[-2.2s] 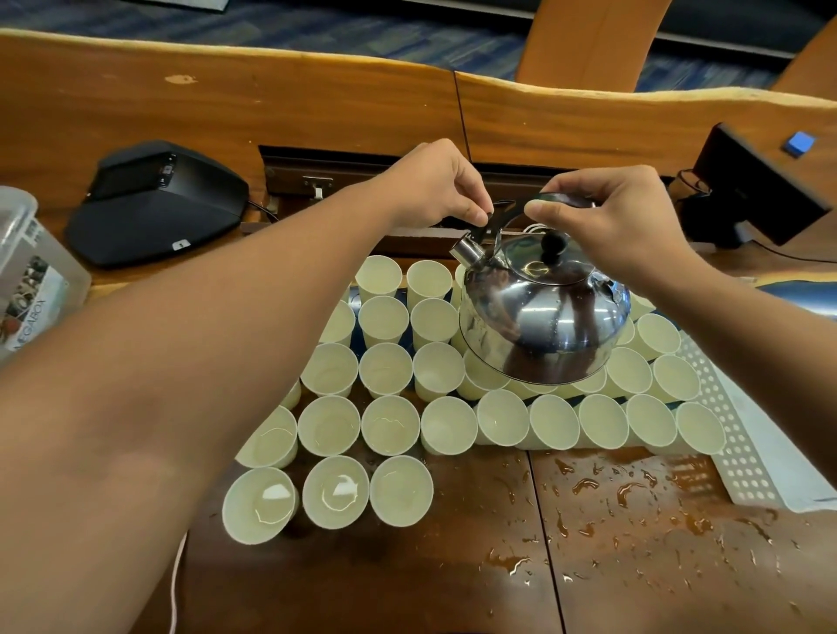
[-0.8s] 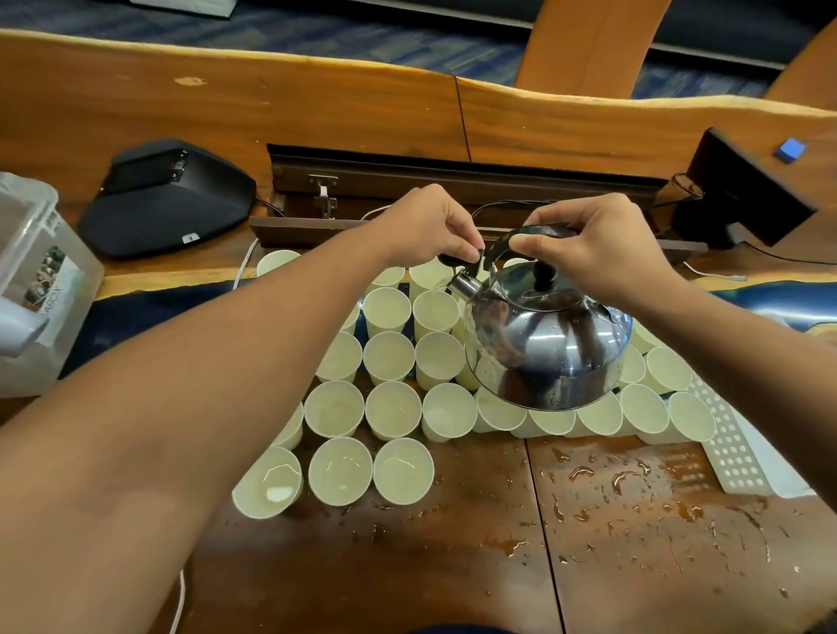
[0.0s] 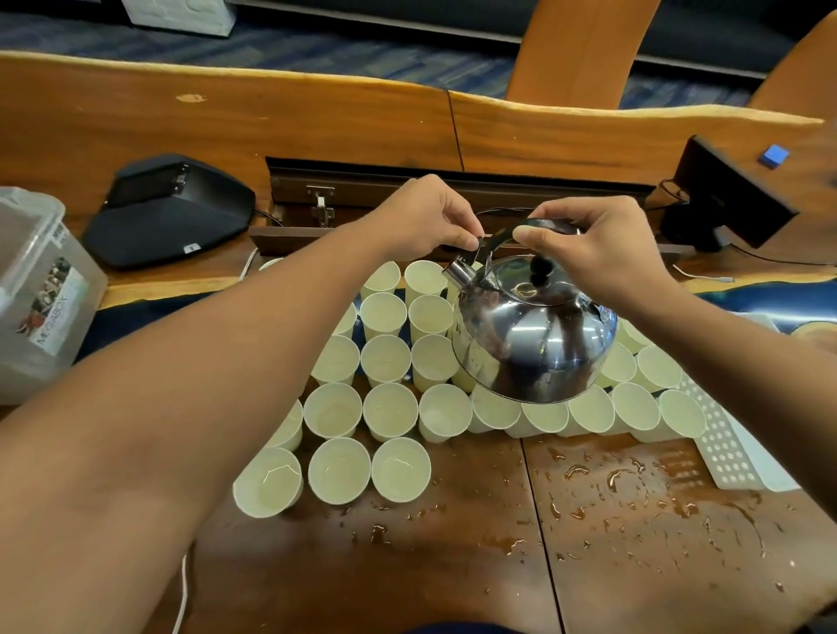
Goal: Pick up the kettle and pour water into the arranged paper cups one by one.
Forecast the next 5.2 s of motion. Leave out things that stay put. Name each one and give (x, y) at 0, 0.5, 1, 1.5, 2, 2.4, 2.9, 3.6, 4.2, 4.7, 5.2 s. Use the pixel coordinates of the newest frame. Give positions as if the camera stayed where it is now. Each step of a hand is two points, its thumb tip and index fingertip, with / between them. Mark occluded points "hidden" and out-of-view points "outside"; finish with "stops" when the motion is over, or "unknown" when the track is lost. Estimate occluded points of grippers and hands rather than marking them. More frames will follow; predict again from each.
stainless steel kettle with black handle: (535, 323) (550, 351) (558, 380) (563, 382) (562, 388) (570, 413) (577, 451) (583, 463) (586, 459) (589, 449) (597, 330)
left hand: (476, 241)/(485, 235) (483, 263)/(493, 256) (480, 294)/(489, 289) (484, 300)/(495, 295) (487, 301)/(496, 295) (496, 317)/(504, 311) (501, 352)/(509, 344) (494, 369)/(503, 362) (497, 369)/(506, 363) (512, 346)/(520, 337) (534, 232)/(542, 229)
right hand: (518, 227)/(526, 230) (529, 249)/(538, 251) (526, 281)/(532, 274) (525, 287)/(531, 269) (532, 290)/(536, 277) (554, 312)/(559, 304) (561, 355)/(566, 345) (548, 371)/(553, 364) (548, 370)/(550, 363) (571, 346)/(577, 331) (596, 216)/(601, 215)

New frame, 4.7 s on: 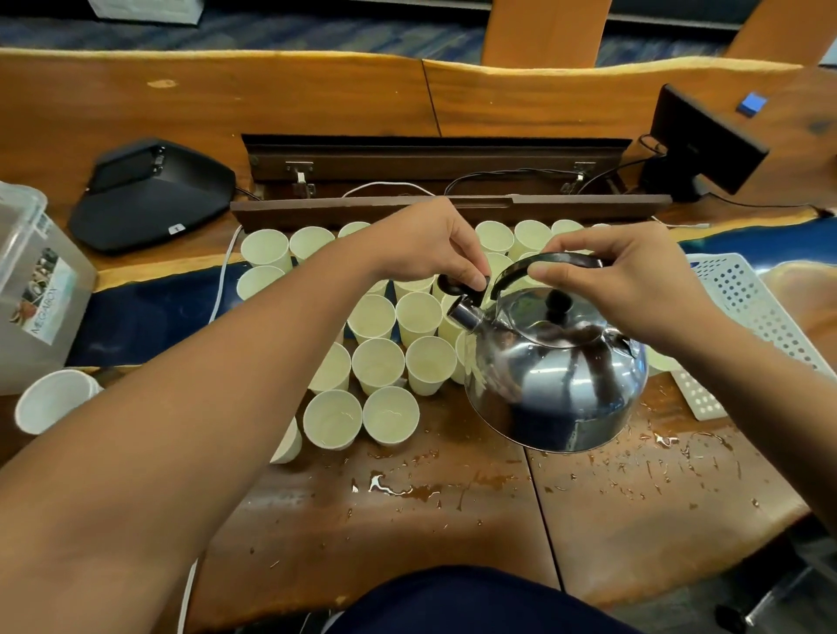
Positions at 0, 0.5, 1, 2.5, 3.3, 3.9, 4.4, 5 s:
stainless steel kettle with black handle: (556, 365) (559, 255) (545, 218) (549, 222) (558, 251) (561, 264) (566, 266) (559, 276)
left hand: (482, 281)/(490, 273) (496, 170)/(504, 166) (487, 151)/(494, 146) (488, 161)/(495, 157) (495, 186)/(500, 182) (496, 201)/(501, 196) (495, 205)/(502, 201) (500, 205)/(505, 202)
right hand: (531, 266)/(536, 252) (546, 141)/(553, 142) (522, 120)/(528, 126) (519, 129)/(528, 132) (530, 158)/(537, 160) (529, 172)/(536, 174) (527, 178)/(533, 169) (536, 186)/(544, 169)

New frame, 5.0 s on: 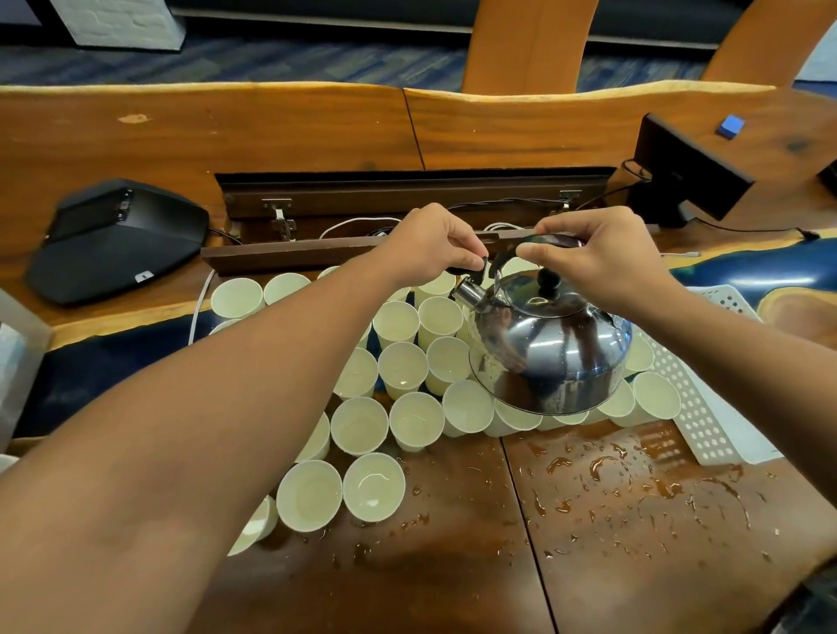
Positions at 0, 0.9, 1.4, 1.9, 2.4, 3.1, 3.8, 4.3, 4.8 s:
stainless steel kettle with black handle: (549, 337) (572, 385) (574, 390) (575, 390) (569, 389) (596, 430) (605, 443) (611, 445) (616, 452)
left hand: (483, 260)/(489, 255) (492, 301)/(500, 295) (488, 309)/(498, 302) (489, 311)/(499, 304) (494, 304)/(502, 296) (510, 336)/(518, 328) (512, 354)/(524, 347) (515, 356)/(525, 350) (525, 358)/(534, 351)
right hand: (520, 246)/(528, 226) (537, 289)/(541, 283) (529, 296)/(533, 275) (529, 298)/(534, 275) (538, 295)/(545, 276) (560, 330)/(564, 321) (562, 350)/(567, 346) (565, 351)/(567, 330) (580, 355)/(585, 348)

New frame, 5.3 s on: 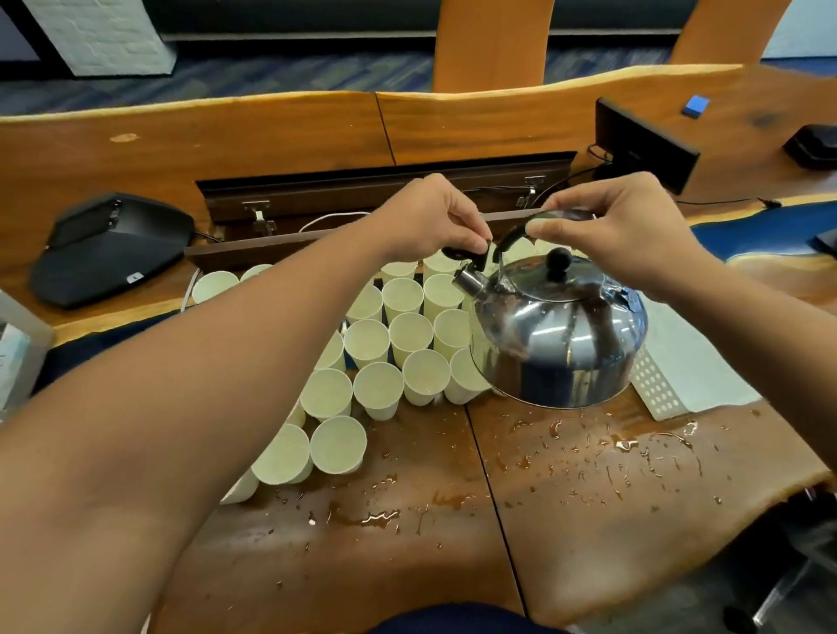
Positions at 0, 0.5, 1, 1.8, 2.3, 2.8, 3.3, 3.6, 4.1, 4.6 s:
stainless steel kettle with black handle: (557, 324) (576, 258) (564, 244) (553, 237) (542, 237) (540, 237) (551, 225) (570, 228) (579, 231) (578, 234)
left hand: (487, 244)/(493, 236) (507, 188)/(511, 183) (501, 185)/(505, 182) (490, 185)/(495, 182) (476, 191)/(481, 188) (475, 190)/(479, 187) (490, 174)/(496, 172) (508, 178)/(514, 174) (514, 187)/(517, 184) (515, 187)/(518, 183)
right hand: (528, 223)/(535, 217) (549, 159)/(554, 162) (536, 158)/(541, 165) (517, 159)/(523, 166) (498, 163)/(506, 168) (498, 162)/(504, 168) (520, 146)/(526, 152) (538, 150)/(544, 153) (540, 157)/(547, 161) (542, 159)/(549, 163)

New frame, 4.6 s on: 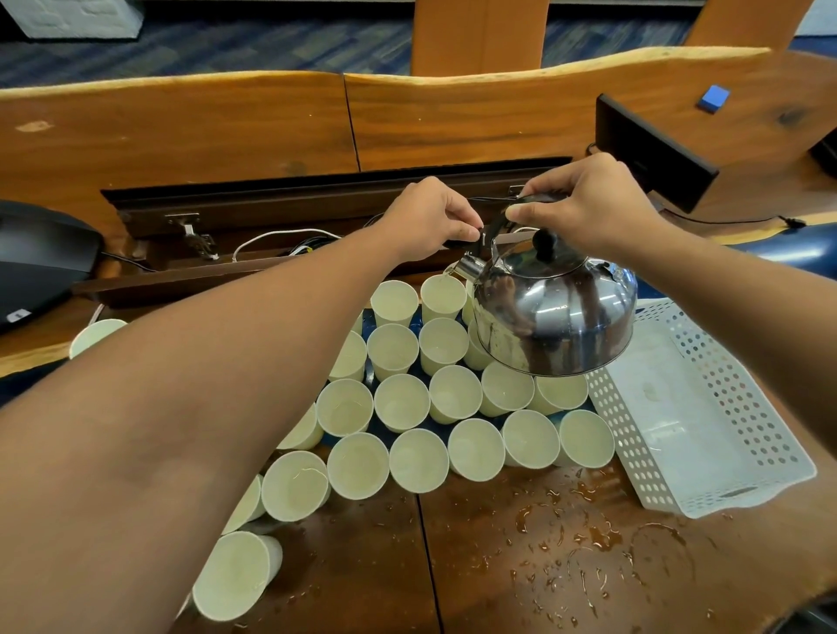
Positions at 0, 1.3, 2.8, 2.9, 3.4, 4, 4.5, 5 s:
stainless steel kettle with black handle: (555, 302) (606, 294) (657, 296) (658, 299) (663, 307) (668, 315) (715, 347) (726, 375)
left hand: (477, 231)/(483, 225) (529, 225)/(533, 220) (587, 218)/(592, 215) (588, 222)/(592, 219) (586, 232)/(592, 228) (601, 235)/(610, 233) (628, 260)/(636, 258) (625, 287)/(630, 280)
right hand: (508, 205)/(519, 208) (568, 199)/(576, 202) (639, 192)/(644, 193) (638, 197)/(645, 200) (631, 208)/(639, 215) (656, 213)/(660, 220) (706, 236)/(703, 234) (704, 272)/(701, 271)

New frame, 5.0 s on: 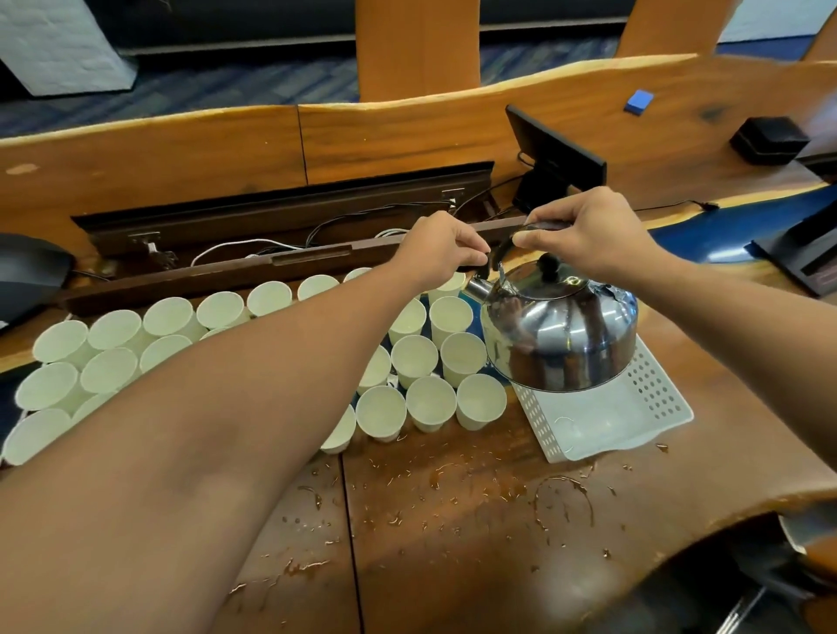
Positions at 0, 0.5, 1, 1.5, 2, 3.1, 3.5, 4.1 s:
stainless steel kettle with black handle: (560, 322) (557, 321) (557, 322) (554, 331) (566, 353) (575, 366) (578, 375) (602, 408)
left hand: (484, 258)/(489, 252) (481, 260)/(485, 255) (479, 265)/(485, 259) (481, 268)/(487, 263) (485, 287)/(491, 283) (489, 303)/(494, 298) (496, 308)/(500, 304) (507, 338)/(512, 335)
right hand: (515, 234)/(522, 235) (506, 236)/(512, 235) (503, 239)/(511, 241) (510, 245)/(517, 249) (518, 266)/(525, 265) (520, 284)/(526, 275) (530, 290)/(536, 286) (547, 323)/(550, 316)

